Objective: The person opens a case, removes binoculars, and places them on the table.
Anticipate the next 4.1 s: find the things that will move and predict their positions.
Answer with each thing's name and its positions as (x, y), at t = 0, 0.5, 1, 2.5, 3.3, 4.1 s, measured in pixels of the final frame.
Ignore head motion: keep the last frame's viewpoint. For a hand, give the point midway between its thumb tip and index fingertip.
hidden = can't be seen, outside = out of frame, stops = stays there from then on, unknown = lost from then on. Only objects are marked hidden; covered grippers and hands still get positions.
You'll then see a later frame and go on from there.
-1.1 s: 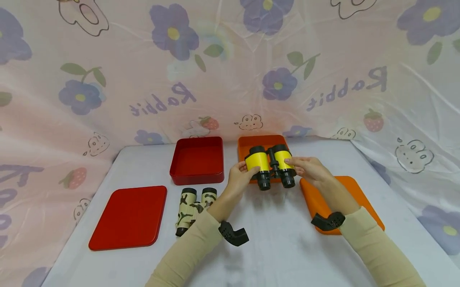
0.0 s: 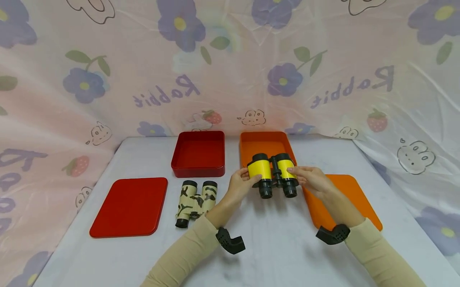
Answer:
yellow and black binoculars: (274, 173) (274, 176) (273, 181) (274, 196) (273, 199) hidden
left hand: (256, 172) (257, 175) (256, 181) (258, 195) (256, 199) unknown
right hand: (293, 169) (293, 173) (293, 179) (292, 195) (293, 197) unknown

